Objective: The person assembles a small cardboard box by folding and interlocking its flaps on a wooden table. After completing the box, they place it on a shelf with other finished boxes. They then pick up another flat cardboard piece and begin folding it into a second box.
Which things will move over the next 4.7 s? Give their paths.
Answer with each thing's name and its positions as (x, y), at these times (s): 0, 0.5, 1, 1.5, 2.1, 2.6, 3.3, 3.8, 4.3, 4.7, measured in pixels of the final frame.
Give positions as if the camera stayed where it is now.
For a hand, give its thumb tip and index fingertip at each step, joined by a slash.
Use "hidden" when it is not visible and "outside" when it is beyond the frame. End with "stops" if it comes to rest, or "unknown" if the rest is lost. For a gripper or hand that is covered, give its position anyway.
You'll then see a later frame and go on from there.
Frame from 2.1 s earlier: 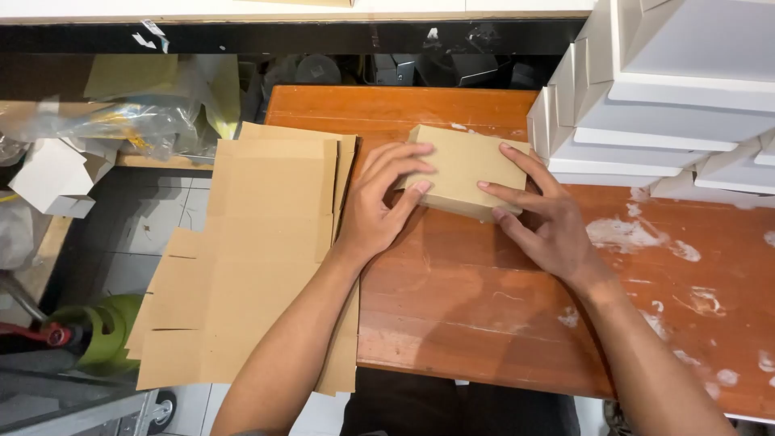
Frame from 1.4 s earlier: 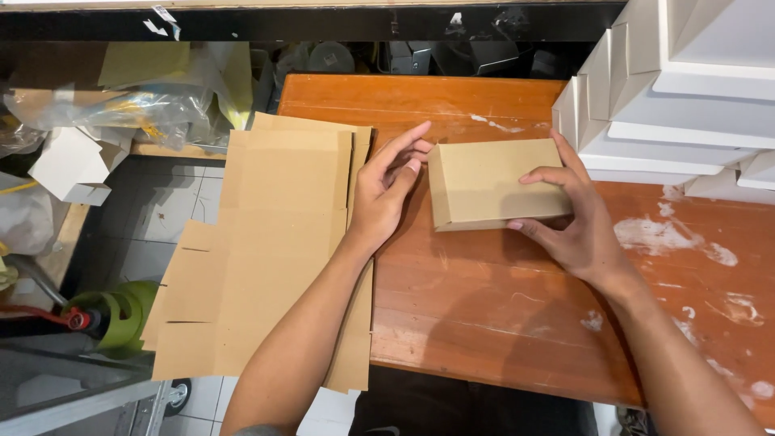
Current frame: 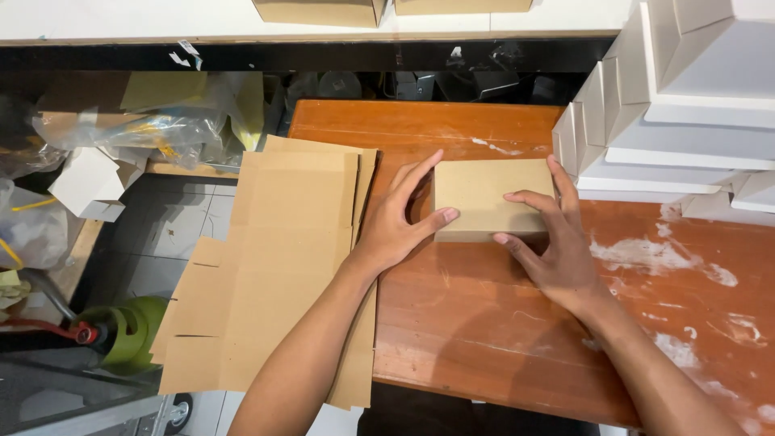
small brown cardboard box: (494, 199) (490, 199) (469, 174) (485, 194) (498, 196) (479, 212) (481, 188) (481, 189) (474, 179) (481, 178)
left hand: (455, 213)/(440, 152) (472, 243)/(434, 148) (462, 219)/(407, 125) (501, 258)/(459, 171) (450, 210)/(468, 170) (448, 204)/(459, 174) (463, 219)/(476, 203) (461, 214)/(472, 205) (432, 190)/(448, 186) (469, 229)/(477, 200)
right hand: (496, 232)/(508, 195) (495, 235)/(503, 195) (504, 235)/(507, 191) (466, 267)/(501, 190) (477, 261)/(508, 189) (474, 260)/(483, 216) (506, 229)/(503, 217) (504, 230)/(500, 224) (525, 213)/(514, 202) (498, 229)/(498, 214)

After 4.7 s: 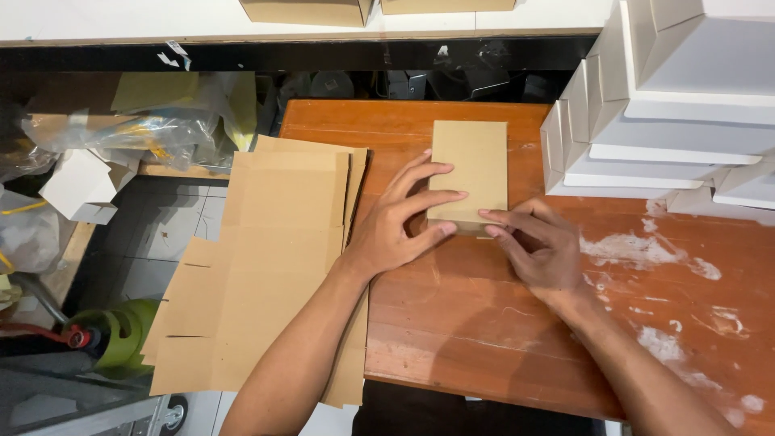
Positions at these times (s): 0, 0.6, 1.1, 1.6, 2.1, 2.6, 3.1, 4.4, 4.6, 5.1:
small brown cardboard box: (469, 176) (467, 177) (463, 195) (458, 193) (456, 202) (508, 200) (535, 207) (451, 256) (466, 246) (494, 243)
left hand: (457, 226)/(464, 197) (438, 204)/(459, 170) (406, 177)/(415, 148) (401, 192)/(407, 147) (411, 204)/(400, 156) (486, 197)/(497, 142) (541, 289)/(546, 147) (386, 254)/(398, 225) (401, 248)/(399, 216) (475, 301)/(465, 213)
right hand: (486, 226)/(486, 211) (489, 226)/(484, 217) (517, 211)/(504, 195) (474, 243)/(501, 176) (481, 244)/(502, 182) (519, 254)/(558, 199) (530, 261)/(580, 193) (533, 339)/(508, 186) (498, 288)/(520, 198) (507, 277)/(540, 191)

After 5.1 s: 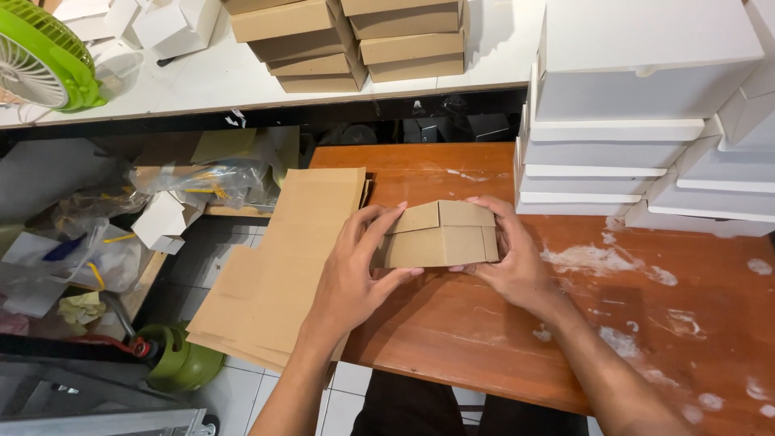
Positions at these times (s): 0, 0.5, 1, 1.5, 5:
small brown cardboard box: (438, 235) (419, 236) (421, 234) (425, 230) outside
left hand: (419, 275)/(406, 207) (407, 270)/(416, 218) (403, 268)/(368, 198) (422, 275)/(420, 216) outside
right hand: (457, 268)/(480, 200) (456, 266)/(453, 210) (450, 268)/(471, 206) (459, 257)/(459, 206) (455, 258)/(460, 207)

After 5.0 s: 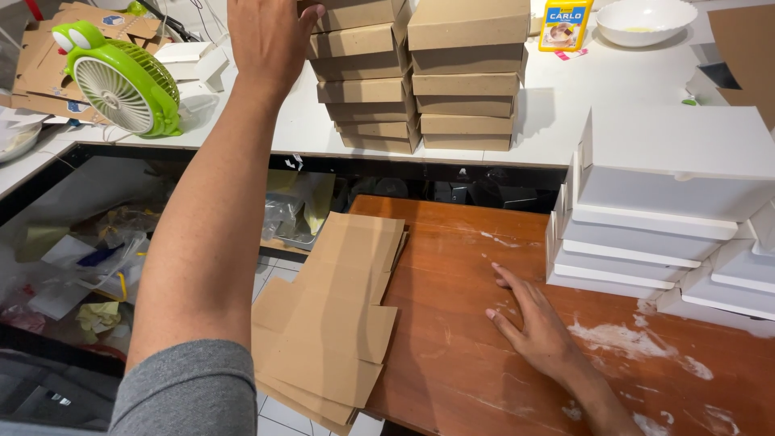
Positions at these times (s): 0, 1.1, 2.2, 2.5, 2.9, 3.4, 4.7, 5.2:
flat brown cardboard box blank: (329, 309) (329, 309) (325, 297) (324, 280) (414, 341) (468, 381) (468, 379) (478, 334)
right hand: (489, 313)/(496, 264) (490, 312)/(496, 265) (489, 313)/(494, 265) (496, 315)/(497, 269) (531, 281)/(505, 277) (528, 286)/(517, 264) (506, 294)/(506, 273) (427, 325)/(425, 308)

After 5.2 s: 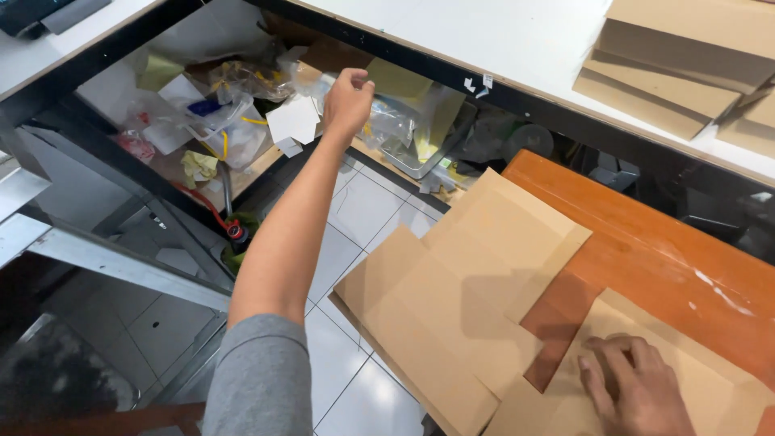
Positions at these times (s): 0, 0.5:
flat brown cardboard box blank: (642, 400) (622, 298)
left hand: (367, 82)/(366, 76) outside
right hand: (586, 367)/(589, 344) (599, 293)/(592, 293)

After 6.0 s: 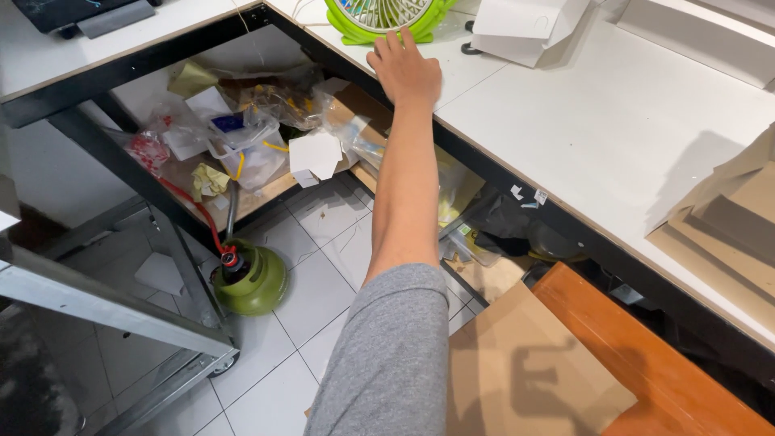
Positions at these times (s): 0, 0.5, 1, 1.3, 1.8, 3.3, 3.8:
left hand: (425, 57)/(403, 27) (427, 59)/(400, 31) (427, 60)/(399, 38) (422, 58)/(404, 38) (474, 172)/(478, 150) outside outside

